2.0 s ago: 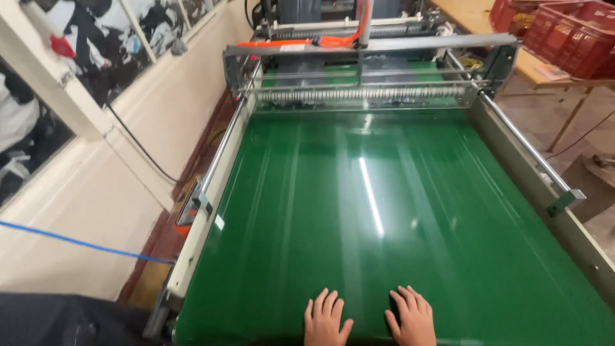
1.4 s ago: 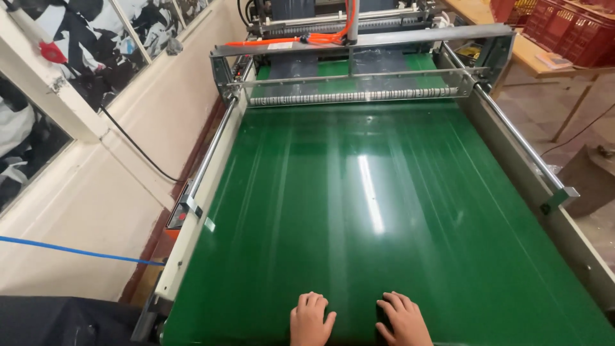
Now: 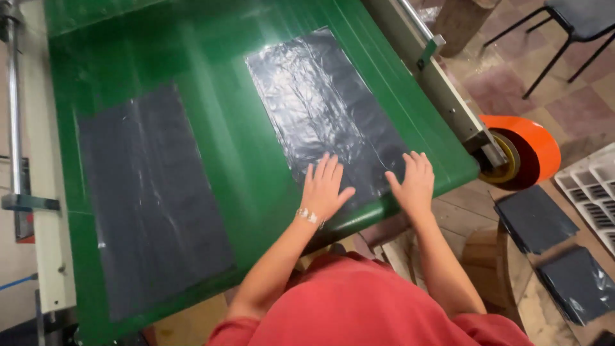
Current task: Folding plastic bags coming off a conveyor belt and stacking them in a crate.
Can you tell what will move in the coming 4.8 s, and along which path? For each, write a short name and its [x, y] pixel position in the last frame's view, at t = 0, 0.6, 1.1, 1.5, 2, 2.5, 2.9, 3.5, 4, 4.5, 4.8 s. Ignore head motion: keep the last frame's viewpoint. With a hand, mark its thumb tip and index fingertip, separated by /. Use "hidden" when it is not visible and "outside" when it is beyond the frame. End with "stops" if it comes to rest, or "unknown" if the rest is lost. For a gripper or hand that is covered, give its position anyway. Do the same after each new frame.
black plastic bag: [329, 120] [337, 138] [336, 138] [336, 142] [335, 134] [330, 137] [328, 137] [328, 139] [329, 146] [337, 145] [331, 146]
left hand: [354, 190]/[340, 166] [351, 192]/[337, 162] [352, 204]/[341, 172] [341, 247]/[343, 218] [322, 220]/[320, 219] [277, 113]/[273, 118] [275, 107]/[267, 109] [257, 121]/[295, 119] [280, 159]/[264, 153] [339, 152]/[316, 132] [316, 183]/[297, 154]
right hand: [389, 174]/[406, 156] [346, 210]/[359, 179] [402, 184]/[420, 179] [399, 180]/[413, 168] [427, 168]/[411, 158] [362, 95]/[369, 94] [344, 87]/[346, 64] [356, 97]/[357, 91] [380, 149]/[376, 138] [325, 148]/[325, 120] [357, 128]/[367, 99]

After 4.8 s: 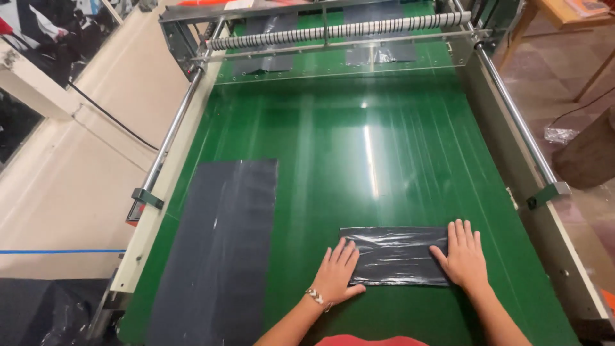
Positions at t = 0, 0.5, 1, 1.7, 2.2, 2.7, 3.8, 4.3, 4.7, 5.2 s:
black plastic bag: [396, 256] [416, 266] [420, 275] [421, 272] [424, 272] [411, 268] stops
black plastic bag: [221, 255] [221, 255] [221, 255] [221, 255] [221, 255] [226, 239] [260, 215] [257, 212] [242, 226] [240, 224]
left hand: [366, 289]/[358, 250] [392, 299]/[390, 299] [394, 248]/[389, 263] [392, 255]/[388, 257] [398, 263]/[390, 251] outside/[199, 322] [203, 171]/[202, 170] [195, 180]/[213, 189] [167, 195]/[187, 198] [212, 213]/[202, 195]
right hand: [431, 248]/[452, 222] [384, 304]/[377, 289] [427, 301]/[428, 314] [436, 302]/[436, 298] [440, 305]/[460, 285] outside/[219, 338] [255, 170]/[268, 157] [255, 171]/[261, 162] [249, 229]/[239, 222] [209, 223]/[213, 210]

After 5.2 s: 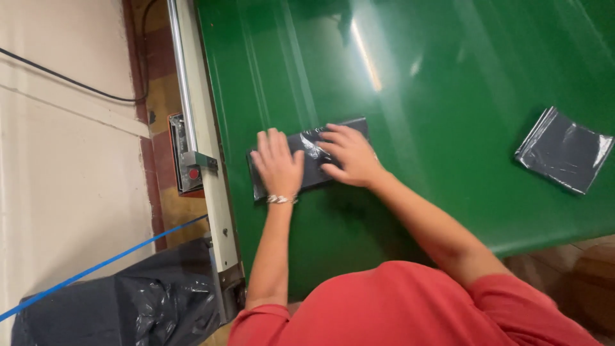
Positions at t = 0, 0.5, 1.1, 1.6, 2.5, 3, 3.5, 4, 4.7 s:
black plastic bag: [309, 157] [308, 165] [332, 194] [342, 173] [598, 146] [588, 149] [583, 149] outside outside
left hand: [302, 153]/[282, 133] [288, 202]/[270, 174] [319, 181]/[324, 200] [322, 167]/[304, 165] [562, 129]/[540, 129] [546, 134]/[528, 130] [533, 136]/[522, 122] outside outside
right hand: [322, 166]/[320, 148] [343, 161]/[355, 123] [340, 229]/[326, 224] [356, 176]/[351, 177] [603, 155]/outside [582, 158]/outside [548, 169]/[581, 142] outside outside

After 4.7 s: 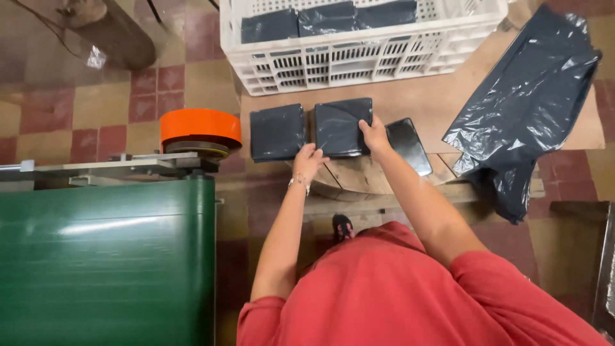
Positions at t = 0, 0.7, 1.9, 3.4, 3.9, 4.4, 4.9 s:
black plastic bag: [343, 127] [335, 123] hidden hidden [182, 269] stops
black plastic bag: hidden hidden outside outside outside [114, 325] [102, 332]
left hand: [321, 150]/[317, 144] [316, 163]/[313, 158] outside outside outside outside outside
right hand: [360, 119]/[362, 113] [318, 142]/[312, 115] [138, 325]/[124, 314] [108, 279]/[101, 258] [120, 306]/[98, 309] [75, 291]/[75, 268] [84, 281]/[70, 265]

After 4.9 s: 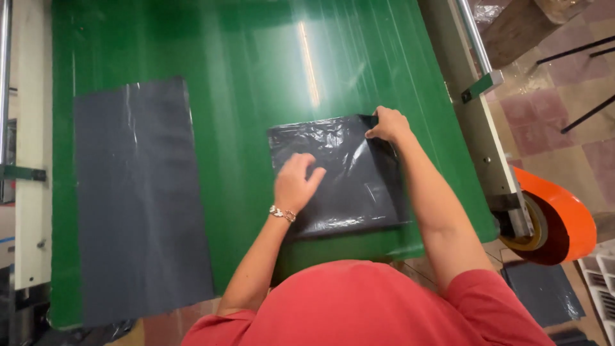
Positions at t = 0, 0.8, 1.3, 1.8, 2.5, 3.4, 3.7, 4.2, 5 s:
black plastic bag: [336, 176] [334, 209] [342, 214] [344, 212] [368, 218] stops
black plastic bag: [141, 200] [141, 200] [141, 200] [141, 200] [141, 200] [141, 200] [134, 204] [127, 163] [144, 142]
left hand: [323, 169]/[313, 162] [269, 193]/[273, 190] [352, 220]/[347, 193] [306, 250]/[305, 229] [338, 204]/[335, 208] [230, 307]/[215, 271] [118, 326]/[105, 293] [40, 196]/[33, 191] [66, 153]/[60, 167]
right hand: [366, 136]/[376, 117] [391, 229]/[382, 224] [320, 220]/[330, 186] [350, 221]/[362, 191] [374, 246]/[368, 234] [264, 297]/[245, 281] [193, 314]/[165, 291] [165, 193]/[162, 179] [168, 137]/[193, 126]

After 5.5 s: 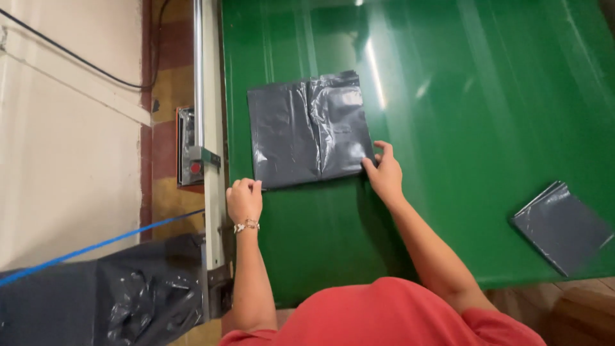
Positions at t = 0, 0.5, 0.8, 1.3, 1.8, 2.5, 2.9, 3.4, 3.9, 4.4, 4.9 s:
black plastic bag: [310, 130] [316, 136] [318, 139] [317, 145] [312, 163] [313, 164] [326, 199] [333, 195] [430, 201] [541, 219] [552, 228]
left hand: [258, 182]/[255, 189] [264, 187]/[259, 191] [327, 155]/[315, 134] [273, 121]/[299, 125] [260, 146]/[247, 138] [290, 197]/[284, 177] [322, 236]/[317, 235] [323, 192]/[304, 190] [458, 222]/[452, 212] [571, 206]/[561, 192] [597, 222]/[593, 211]
right hand: [365, 160]/[377, 145] [370, 168]/[378, 151] [359, 107]/[368, 82] [346, 99]/[350, 91] [361, 183]/[360, 175] [352, 158]/[372, 130] [312, 246]/[307, 233] [349, 210]/[345, 206] [457, 218]/[469, 198] [599, 240]/outside outside

